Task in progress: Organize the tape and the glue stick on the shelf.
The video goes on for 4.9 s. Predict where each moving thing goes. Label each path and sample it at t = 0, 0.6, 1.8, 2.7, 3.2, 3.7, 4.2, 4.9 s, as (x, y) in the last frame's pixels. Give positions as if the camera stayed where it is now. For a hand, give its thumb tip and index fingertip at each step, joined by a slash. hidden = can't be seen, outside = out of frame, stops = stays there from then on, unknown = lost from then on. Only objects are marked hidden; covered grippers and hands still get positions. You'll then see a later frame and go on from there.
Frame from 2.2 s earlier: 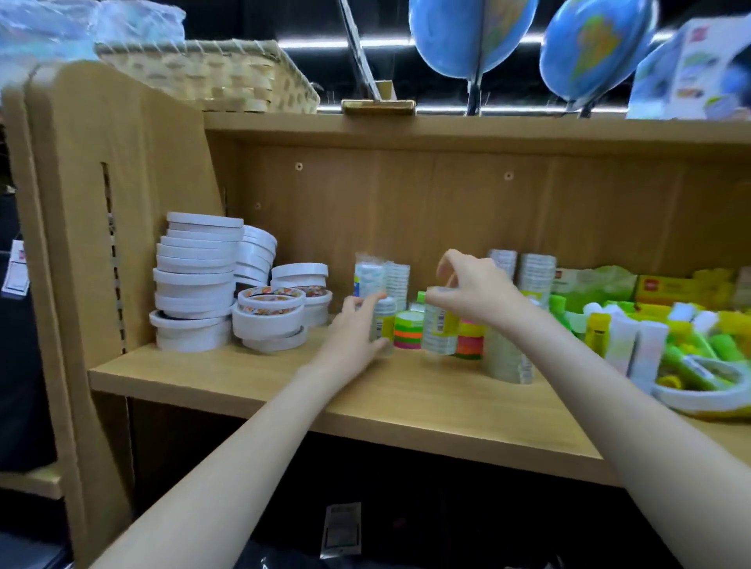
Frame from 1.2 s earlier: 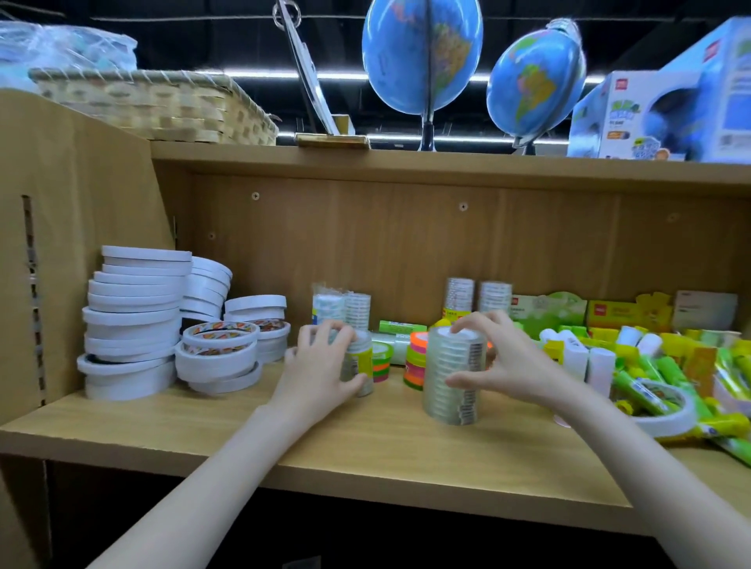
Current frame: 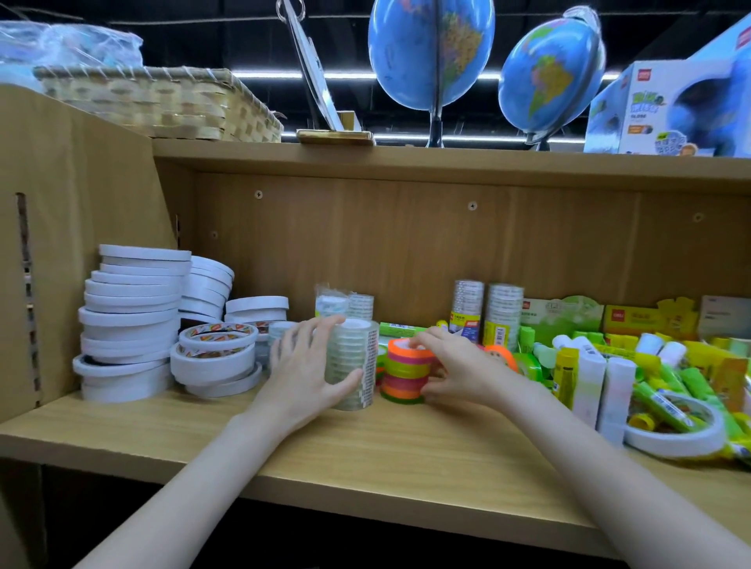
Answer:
pink neon tape roll: (477, 390) (477, 390) (477, 390) (477, 390) (486, 386) (442, 397) stops
green glue stick: (401, 331) (401, 331) (418, 314) (526, 291) (615, 298) (707, 302) (683, 287) (632, 343)
yellow glue stick: hidden (429, 366) (429, 366) (508, 338) (598, 355) (721, 375) (660, 319) (645, 356)
left hand: (361, 371)/(344, 315) (362, 372)/(345, 313) (360, 372)/(344, 310) (455, 375)/(456, 328) (479, 390)/(476, 361) (634, 385)/(612, 329) (623, 354)/(596, 324) (626, 365)/(602, 341)
right hand: (419, 385)/(405, 346) (409, 320)/(402, 314) (429, 324)/(420, 326) (519, 310)/(514, 299) (600, 322)/(593, 305) (692, 321)/(682, 309) (659, 310)/(666, 292) (648, 339)/(632, 339)

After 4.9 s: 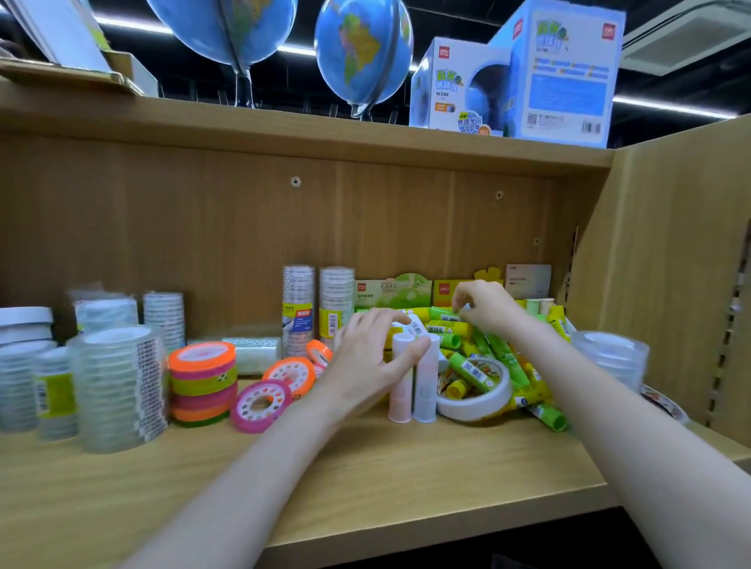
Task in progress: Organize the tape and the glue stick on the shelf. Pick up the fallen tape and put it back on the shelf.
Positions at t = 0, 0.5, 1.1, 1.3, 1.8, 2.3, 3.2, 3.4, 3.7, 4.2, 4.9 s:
pink neon tape roll: (261, 405) (261, 405) (261, 405) (269, 404) (267, 400) (268, 383) (260, 383) stops
bluish stack of clear tape: (608, 370) (608, 370) (541, 402) (365, 429) (304, 399) (308, 373) (311, 367) stops
thin white tape roll: (664, 405) (664, 405) (664, 405) (664, 405) (664, 405) (664, 405) (664, 405) (653, 414) (642, 410) (444, 339) outside
white tape roll: hidden hidden (586, 401) (586, 401) (586, 401) (586, 401) (586, 401) (586, 401) (586, 401) (415, 342) outside
left hand: (425, 341)/(419, 317) (427, 341)/(413, 315) (351, 403)/(346, 369) (264, 428)/(264, 413) (251, 430)/(257, 376) (261, 442)/(261, 384) (365, 395)/(368, 357) (440, 398)/(451, 361) (491, 402)/(491, 368) (365, 333)/(374, 305) outside
right hand: (466, 309)/(454, 310) (510, 293)/(512, 293) (488, 367)/(496, 318) (321, 402)/(346, 342) (283, 394)/(297, 339) (299, 367)/(312, 319) (509, 341)/(500, 324) (594, 392)/(594, 371) (604, 417)/(602, 393) (470, 322)/(455, 309) outside

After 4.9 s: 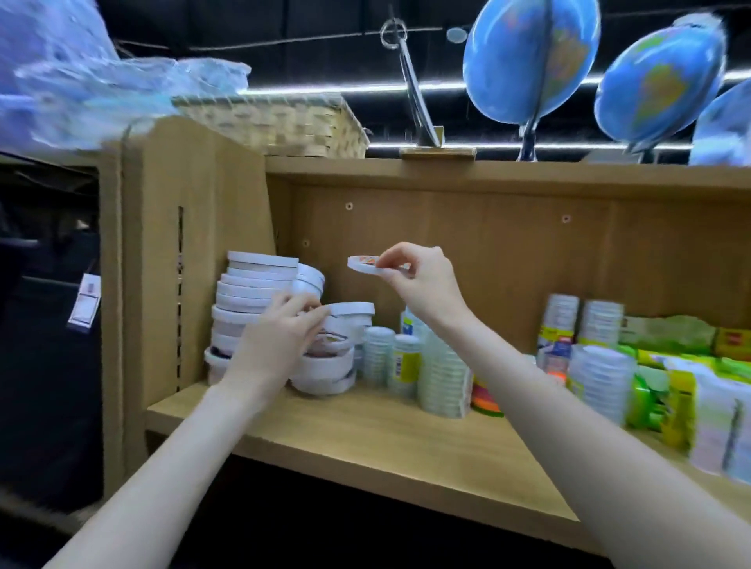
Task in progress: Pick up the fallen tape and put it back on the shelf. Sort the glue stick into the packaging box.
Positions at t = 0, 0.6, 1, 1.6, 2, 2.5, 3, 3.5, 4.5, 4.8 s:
thin white tape roll: (373, 265) (338, 310) (321, 333) stops
left hand: (313, 330)/(321, 315) (351, 346)/(361, 331) (581, 379)/(586, 362) outside outside outside outside outside outside (749, 447)/(732, 427)
right hand: (381, 269)/(373, 268) (453, 303)/(440, 274) outside/(749, 336) outside outside outside outside outside outside outside

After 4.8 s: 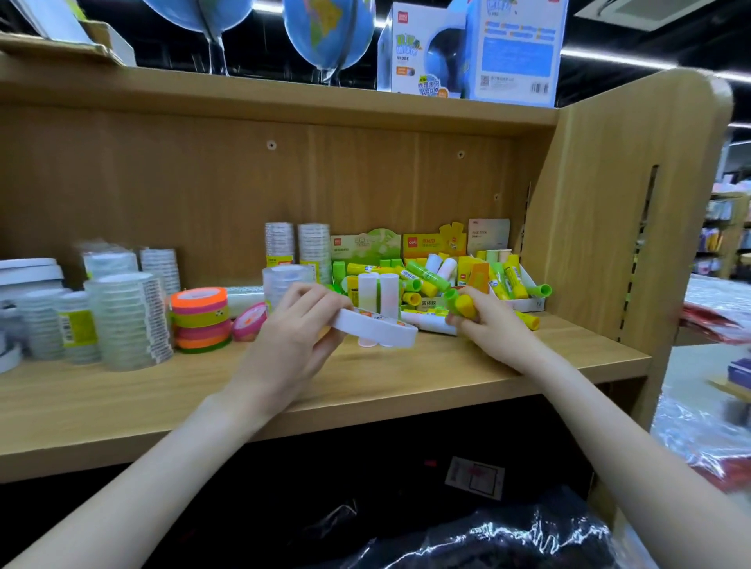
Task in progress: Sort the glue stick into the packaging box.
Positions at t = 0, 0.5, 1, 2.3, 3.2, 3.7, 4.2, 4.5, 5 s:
white tape roll with orange printed core: (374, 327) (371, 330) (288, 314) outside hidden hidden hidden hidden hidden
pair of green and yellow glue sticks: (460, 304) (445, 318) (445, 309) (445, 309) (443, 317) (525, 291) (482, 312) (466, 313) (474, 322)
left hand: (346, 320)/(348, 308) (347, 323)/(348, 313) (274, 307)/(283, 294) (63, 316)/(75, 283) (401, 306)/(388, 274) (402, 304)/(384, 277) (405, 304)/(407, 277) (406, 311)/(417, 285) (497, 295)/(490, 276)
right hand: (446, 315)/(444, 298) (420, 317)/(419, 296) (316, 320)/(312, 324) (212, 257)/(193, 254) (426, 314)/(432, 280) (505, 291)/(514, 257) (467, 313)/(467, 276) (448, 321)/(459, 269) (489, 327)/(487, 297)

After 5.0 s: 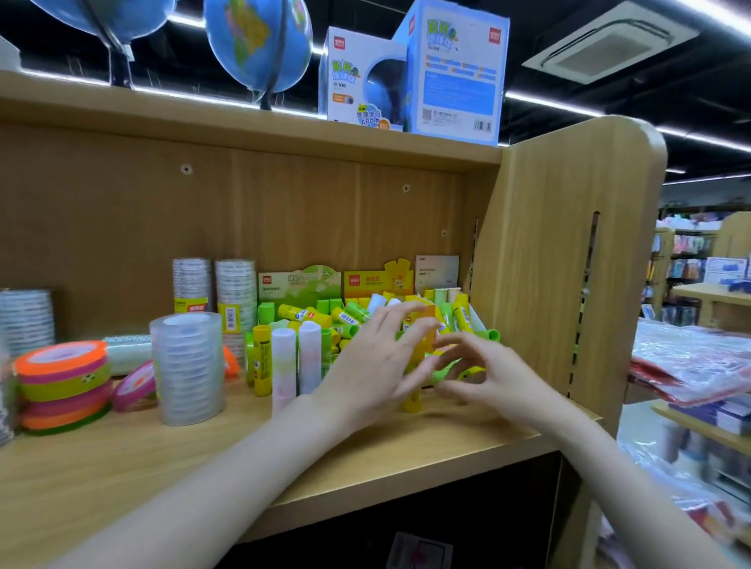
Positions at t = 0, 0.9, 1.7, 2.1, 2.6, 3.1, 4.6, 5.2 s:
bunch of yellow and green glue sticks: (459, 317) (459, 317) (444, 318) (449, 314) (461, 324) (446, 371) (460, 387) (460, 387)
left hand: (436, 352)/(430, 326) (405, 353)/(406, 337) (407, 372)/(390, 369) (406, 365)/(396, 366) (419, 372)/(405, 366) (416, 393)/(410, 334) (444, 377)/(443, 357) (440, 376)/(433, 352)
right hand: (430, 386)/(427, 351) (433, 323)/(434, 302) (433, 330)/(430, 295) (441, 329)/(434, 302) (447, 329)/(449, 302) (418, 368)/(410, 324) (449, 338)/(431, 335) (403, 302)/(391, 285)

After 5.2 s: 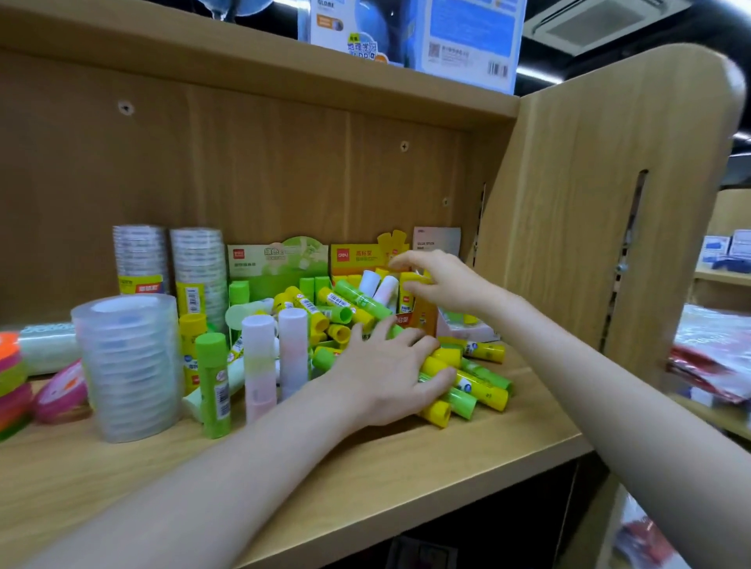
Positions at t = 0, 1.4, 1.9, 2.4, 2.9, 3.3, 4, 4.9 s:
white glue stick: (386, 291) (486, 262) (484, 297) (488, 301) (493, 299) (500, 295) stops
green glue stick: hidden (448, 306) (448, 306) (448, 306) (448, 306) (448, 304) (448, 301) (508, 360)
right hand: (402, 280)/(388, 261) (475, 257)/(484, 255) (475, 290)/(488, 270) (496, 275)/(497, 275) (464, 271)/(455, 262) (476, 277)/(481, 260) (446, 298)/(443, 282) (490, 359)/(482, 346)

